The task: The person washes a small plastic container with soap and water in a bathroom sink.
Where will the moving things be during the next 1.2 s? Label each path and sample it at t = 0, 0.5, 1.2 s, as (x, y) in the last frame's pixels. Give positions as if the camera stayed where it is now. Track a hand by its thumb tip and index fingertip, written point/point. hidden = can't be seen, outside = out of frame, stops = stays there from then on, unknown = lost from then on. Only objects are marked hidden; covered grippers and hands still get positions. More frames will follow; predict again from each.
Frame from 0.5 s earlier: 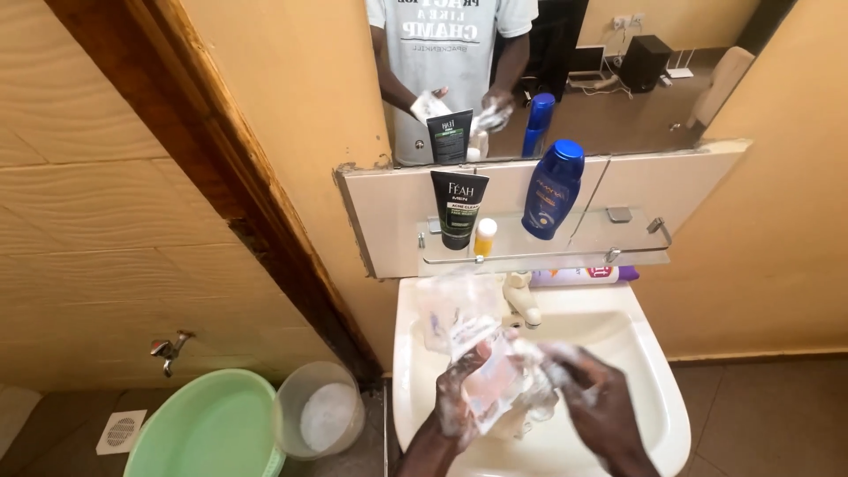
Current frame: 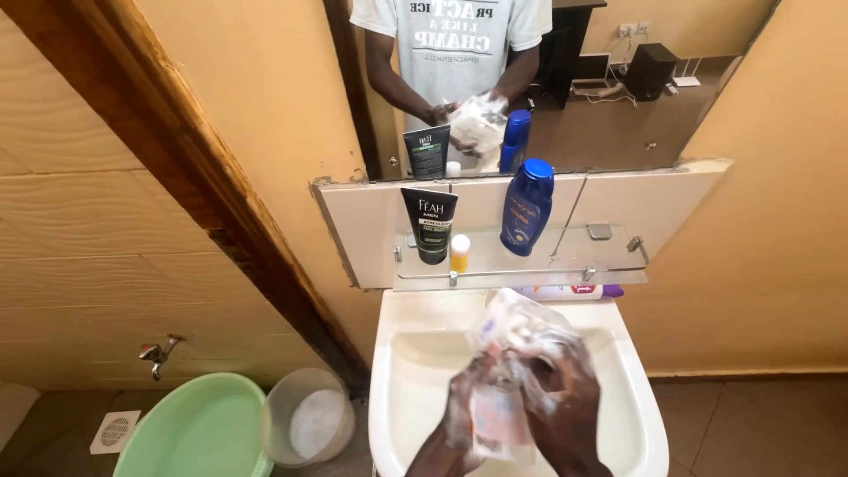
small clear plastic container with pink label: (501, 384) (511, 386) (527, 368)
left hand: (475, 360)/(508, 343) (507, 359)/(517, 352) (543, 371)/(511, 353)
right hand: (519, 359)/(528, 349) (546, 404)/(527, 382) (555, 353)/(560, 348)

